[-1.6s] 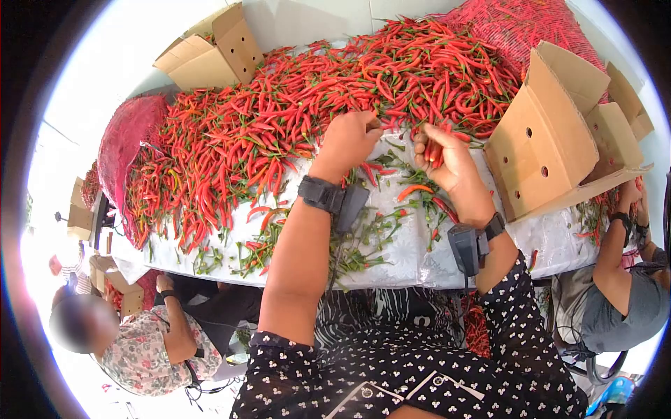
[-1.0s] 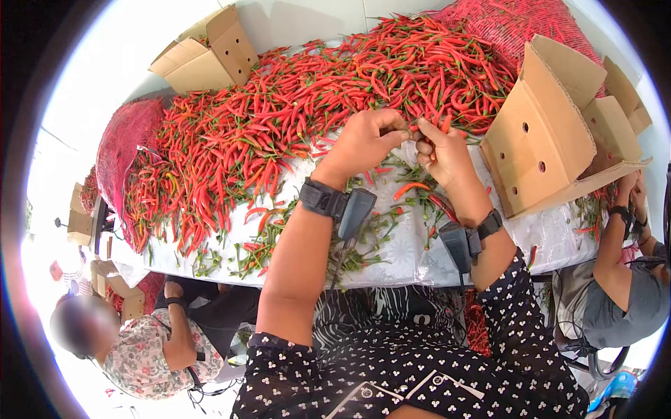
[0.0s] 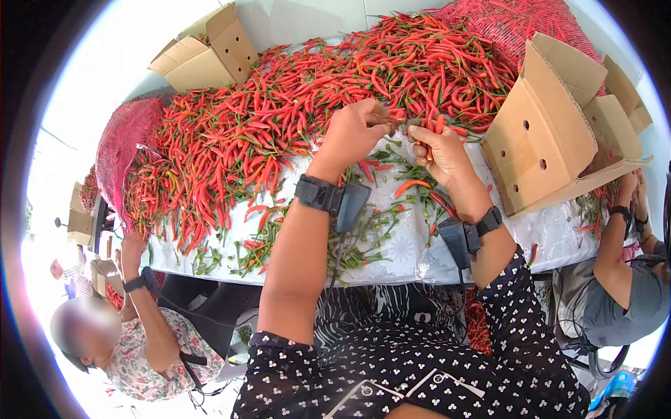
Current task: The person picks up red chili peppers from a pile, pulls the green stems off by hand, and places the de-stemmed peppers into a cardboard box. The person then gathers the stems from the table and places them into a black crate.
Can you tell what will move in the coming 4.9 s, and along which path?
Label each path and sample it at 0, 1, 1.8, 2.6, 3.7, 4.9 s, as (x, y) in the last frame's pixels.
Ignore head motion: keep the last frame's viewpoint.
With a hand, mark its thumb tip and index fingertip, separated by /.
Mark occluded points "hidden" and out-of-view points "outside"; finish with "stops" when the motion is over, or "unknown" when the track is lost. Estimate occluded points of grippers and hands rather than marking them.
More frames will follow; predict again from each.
bunch of red chili peppers: (435, 134) (438, 129) (441, 131) (444, 142) (410, 144) (414, 137)
curved red chili pepper: hidden hidden hidden hidden (274, 199) (385, 138)
left hand: (383, 130)/(384, 122) (402, 138)/(405, 125) (395, 128)/(395, 126) (339, 158)/(337, 151) (265, 211)/(260, 206) (373, 160)/(371, 149)
right hand: (412, 127)/(412, 129) (414, 124)/(416, 127) (422, 118)/(422, 123) (427, 160)/(438, 158) (388, 161)/(396, 158) (387, 145)/(387, 143)

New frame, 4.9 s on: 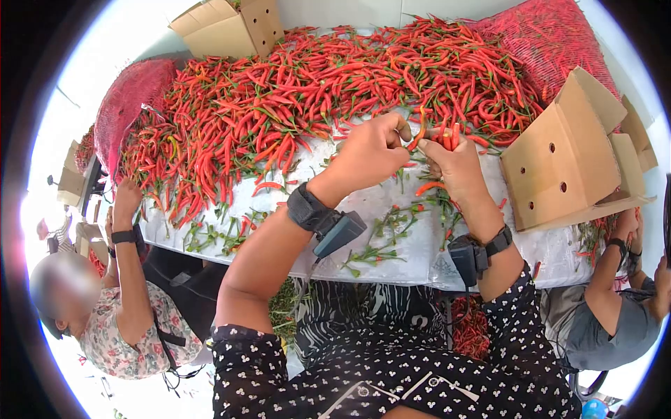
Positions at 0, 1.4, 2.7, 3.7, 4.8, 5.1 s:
bunch of red chili peppers: (449, 138) (429, 148) (451, 149) (449, 141) (463, 139) (453, 141)
left hand: (403, 155)/(402, 142) (385, 156)/(391, 146) (396, 142)/(386, 135) (406, 144)/(410, 141) (361, 137)/(367, 126) (371, 141)/(366, 131)
right hand: (421, 141)/(420, 139) (409, 156)/(412, 144) (449, 125)/(436, 129) (425, 137)/(430, 143) (439, 129)/(442, 134) (424, 140)/(429, 143)

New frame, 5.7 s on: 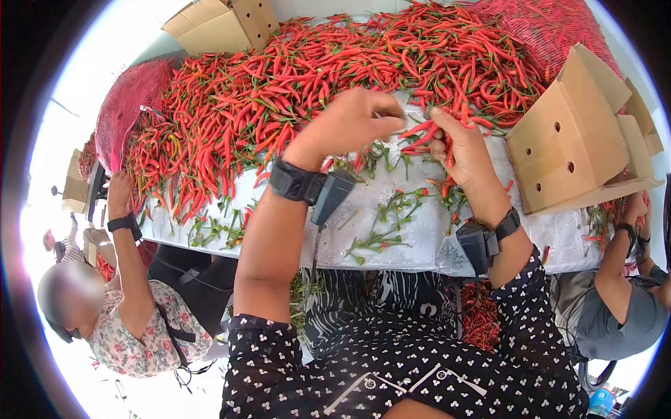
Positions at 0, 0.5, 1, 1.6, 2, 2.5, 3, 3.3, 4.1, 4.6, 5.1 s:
bunch of red chili peppers: (449, 134) (446, 140) (444, 138) (444, 136) (438, 141) (439, 142) (552, 133) hidden hidden hidden hidden
thin red chili pepper: hidden hidden hidden (368, 144) (407, 136) (414, 146) hidden hidden hidden hidden hidden
handful of green stems: hidden hidden hidden hidden (396, 162) (396, 162) (418, 142) (411, 152) (394, 215) (262, 246) hidden
small clump of green stems: hidden hidden hidden hidden hidden hidden hidden hidden (326, 171) (326, 171) (345, 162)
cluster of long green stems: (388, 222) (388, 222) (388, 222) (388, 222) (388, 222) (388, 222) (388, 222) (388, 222) (388, 222) (388, 222) (374, 227)
left hand: (399, 124)/(401, 120) (345, 139)/(345, 132) (403, 131)/(395, 134) (383, 130)/(378, 129) (410, 116)/(411, 119) (413, 120)/(409, 114) (416, 153)/(427, 134) (406, 162)/(409, 149) (385, 214)/(396, 198) (266, 254)/(265, 245) (344, 176)/(345, 160)
right hand: (436, 109)/(434, 116) (434, 114)/(429, 119) (424, 122)/(422, 118) (424, 122)/(424, 122) (417, 128)/(413, 126) (417, 130)/(416, 130) (526, 110)/(523, 115) unknown

